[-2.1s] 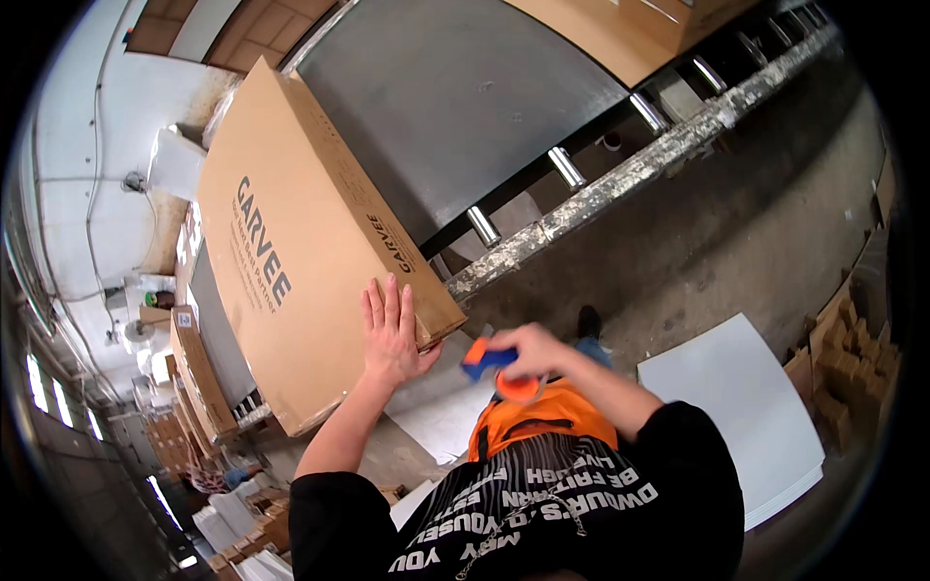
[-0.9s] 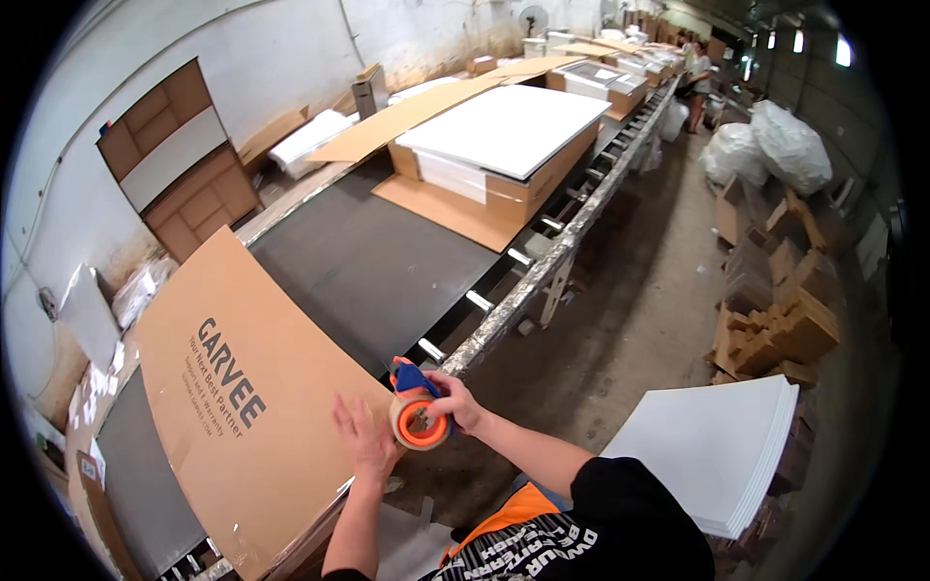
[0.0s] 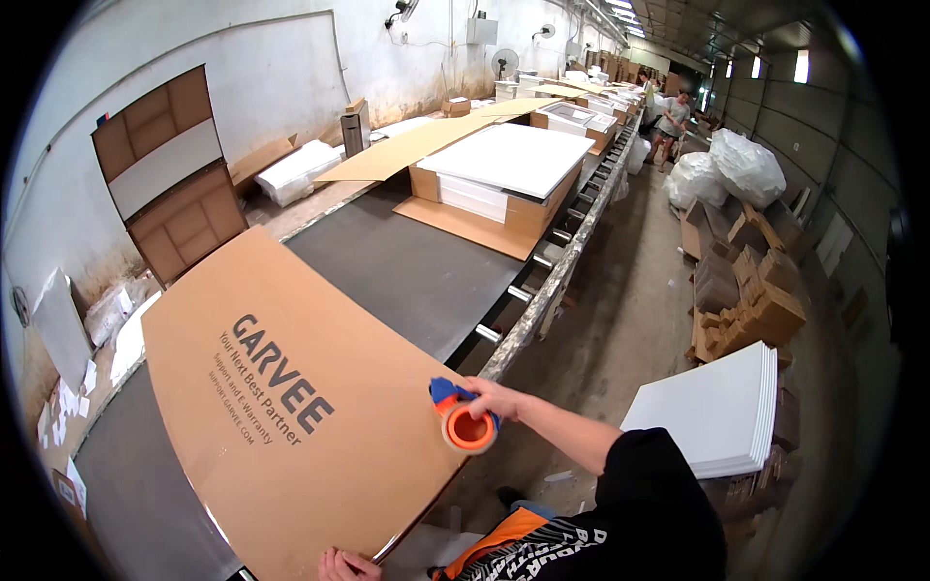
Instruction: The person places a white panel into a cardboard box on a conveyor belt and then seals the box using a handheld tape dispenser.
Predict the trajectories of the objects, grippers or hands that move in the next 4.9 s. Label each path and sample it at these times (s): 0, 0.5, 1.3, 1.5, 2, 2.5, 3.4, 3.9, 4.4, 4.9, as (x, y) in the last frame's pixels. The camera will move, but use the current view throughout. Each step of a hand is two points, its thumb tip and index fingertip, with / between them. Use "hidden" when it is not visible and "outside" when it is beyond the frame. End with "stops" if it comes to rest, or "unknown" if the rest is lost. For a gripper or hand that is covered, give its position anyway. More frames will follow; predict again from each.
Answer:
GARVEE cardboard box: (291, 399) (255, 418) (222, 423) (219, 437) (206, 442) (188, 444) (212, 454) (226, 502) (231, 528) (222, 520)
blue and orange tape dispenser: (464, 415) outside (265, 337) stops
left hand: (337, 554)/(336, 554) (145, 555)/(130, 552) (258, 576)/(236, 570) (249, 556)/(229, 565) (263, 533)/(251, 534) (154, 492)/(146, 489) (287, 537)/(261, 567) outside outside outside
right hand: (473, 421)/(451, 405) outside (308, 308)/(322, 304) (342, 300)/(354, 296) (336, 328)/(341, 329) (354, 484)/(366, 462) (293, 301)/(306, 303) (335, 369)/(350, 369) (403, 434)/(409, 417) (425, 489)/(423, 480)

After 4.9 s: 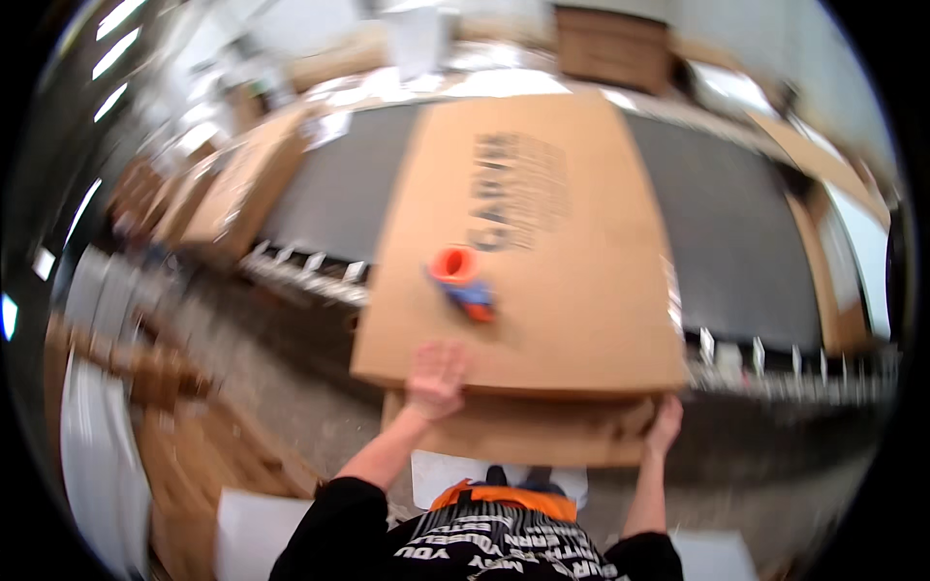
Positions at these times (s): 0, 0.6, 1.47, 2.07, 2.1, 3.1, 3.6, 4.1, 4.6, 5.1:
GARVEE cardboard box: (523, 254) (529, 261) (512, 255) (498, 234) (496, 236) (453, 247) (459, 254) (441, 261) (400, 245) (404, 254)
blue and orange tape dispenser: (461, 283) (461, 283) (461, 283) (561, 291) (567, 293) (558, 403) (531, 411) (465, 454) (308, 295) (380, 404)
left hand: (456, 384)/(466, 355) (475, 405)/(500, 353) (551, 394)/(579, 358) (588, 411)/(613, 359) (588, 410)/(612, 358) (484, 380)/(515, 342) (471, 380)/(502, 342) (448, 379)/(472, 340) (345, 365)/(345, 323) (335, 362)/(335, 323)
right hand: (660, 405)/(661, 398) (658, 400)/(667, 393) (593, 346)/(632, 302) (599, 304)/(583, 294) (607, 305)/(590, 292) (563, 415)/(580, 401) (519, 437)/(536, 418) (469, 462)/(497, 448) (332, 310)/(349, 291) (368, 405)/(380, 400)

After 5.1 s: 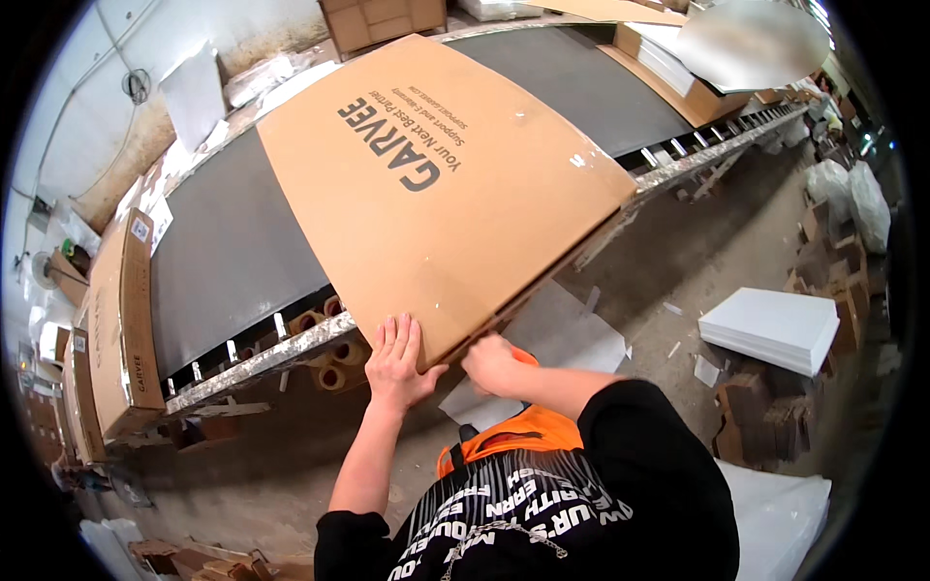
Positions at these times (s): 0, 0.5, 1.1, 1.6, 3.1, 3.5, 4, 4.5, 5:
GARVEE cardboard box: (443, 196) (433, 203) (461, 178) (457, 167) (409, 238) (423, 244) (419, 241) (416, 219) (441, 203)
blue and orange tape dispenser: (516, 359) (654, 230) (578, 293) (551, 300) (408, 400) (332, 370) (380, 410) (364, 435) (569, 419)
left hand: (439, 369)/(415, 324) (401, 410)/(374, 357) (465, 321)/(463, 270) (585, 246)/(582, 243) (377, 396)/(423, 332) (379, 386)/(419, 331) (373, 386)/(412, 336) (371, 387)/(386, 383) (486, 274)/(498, 207)
right hand: (490, 384)/(491, 371) (662, 224)/(650, 206) (599, 286)/(591, 269) (566, 300)/(565, 278) (421, 417)/(438, 389) (327, 400)/(335, 374) (381, 421)/(398, 396) (367, 451)/(363, 427) (570, 424)/(590, 410)

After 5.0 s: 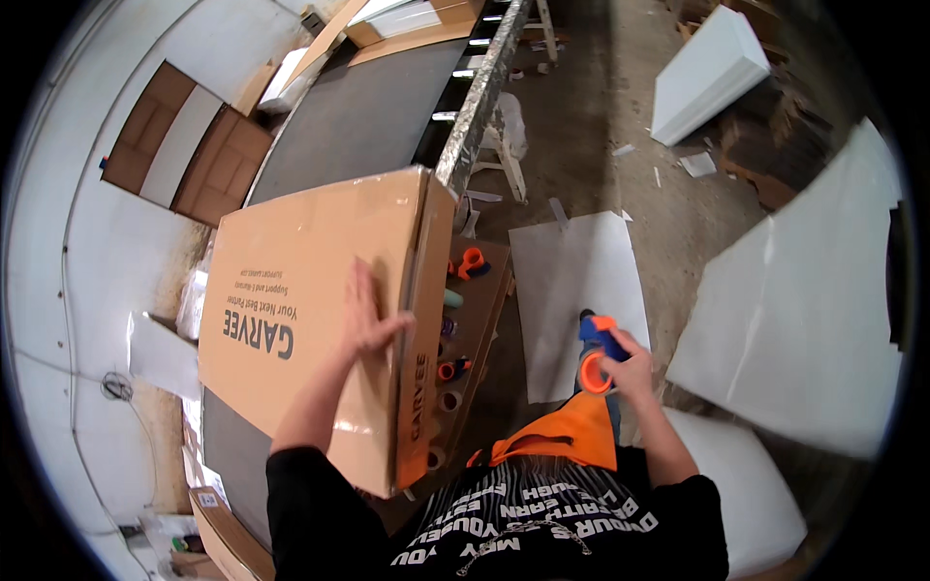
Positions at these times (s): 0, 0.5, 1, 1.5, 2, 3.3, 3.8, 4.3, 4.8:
GARVEE cardboard box: (323, 312) (323, 291) (310, 246) (311, 254) (309, 264) (281, 266) (296, 147) (329, 38) outside
blue and orange tape dispenser: (599, 353) (582, 256) (521, 226) (455, 220) (517, 278) (665, 135) (714, 220) (678, 164) (651, 69)
GARVEE cardboard box: (407, 29) (407, 29) (407, 29) (407, 29) (407, 29) (407, 29) (407, 29) (420, 15) (406, 30)
left hand: (406, 322)/(364, 268) (451, 328)/(413, 283) (451, 236)/(388, 197) (450, 235)/(375, 222) (436, 260)/(378, 231) (417, 269)/(381, 260) (467, 38)/(456, 20) (445, 5)/(425, 5) (429, 16)/(403, 26)
right hand: (600, 359)/(609, 329) (590, 277)/(584, 250) (525, 229)/(511, 211) (462, 222)/(436, 230) (519, 266)/(496, 275) (660, 127)/(664, 126) (696, 211)/(707, 219) (674, 150)/(683, 157) (650, 59)/(657, 60)

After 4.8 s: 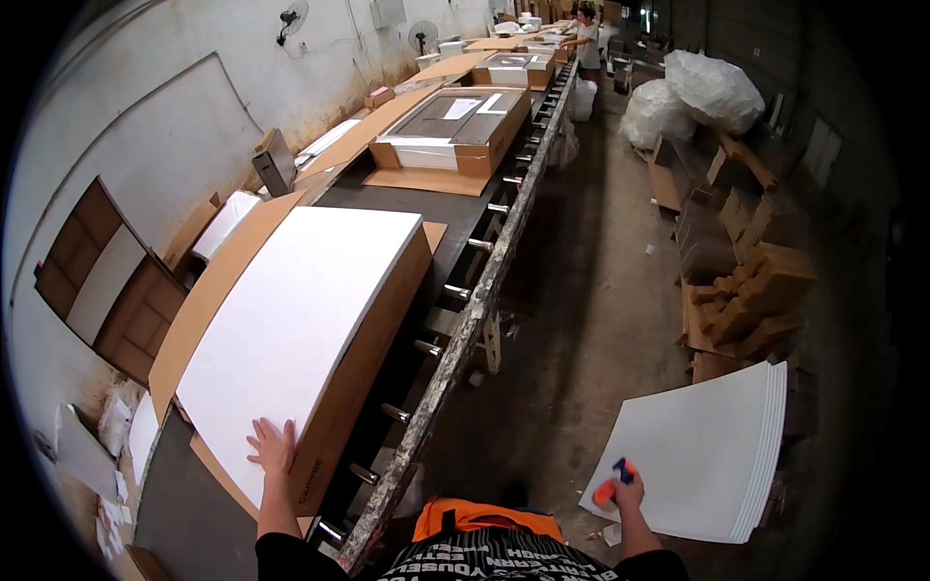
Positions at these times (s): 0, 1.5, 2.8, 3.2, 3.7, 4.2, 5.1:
blue and orange tape dispenser: (613, 485) hidden (434, 234) stops
GARVEE cardboard box: (298, 349) (311, 398) stops
white foam panel: (291, 320) (290, 367) (279, 346) (266, 379) (262, 379) (255, 383) (263, 371)
left hand: (295, 423)/(265, 418) (378, 386)/(334, 391) (343, 422)/(292, 434) (270, 537)/(264, 558) (275, 540)/(276, 550) (267, 518)/(246, 522) (327, 407)/(295, 406)
right hand: (616, 486)/(629, 474) (400, 238)/(394, 230) (390, 277)/(372, 264) (393, 257)/(381, 246) (392, 259)/(385, 247) (389, 292)/(369, 273) (375, 351)/(352, 324)

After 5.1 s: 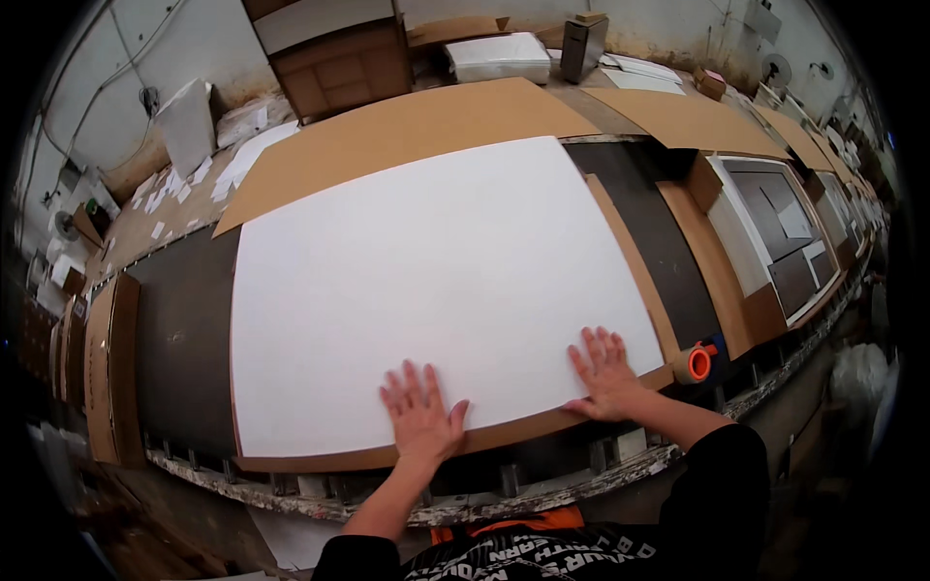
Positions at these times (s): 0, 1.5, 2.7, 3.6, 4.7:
blue and orange tape dispenser: (696, 362) (696, 362) (696, 362) (696, 362) (656, 393)
GARVEE cardboard box: (436, 305) (370, 261) (451, 306) (425, 301) (402, 282)
left hand: (465, 412)/(434, 375) (465, 443)/(437, 414) (467, 479)/(435, 423) (444, 453)/(466, 399) (470, 437)/(492, 385)
right hand: (566, 408)/(574, 350) (568, 156)/(573, 155) (552, 436)/(544, 415) (555, 402)/(561, 388) (658, 405)/(681, 376)

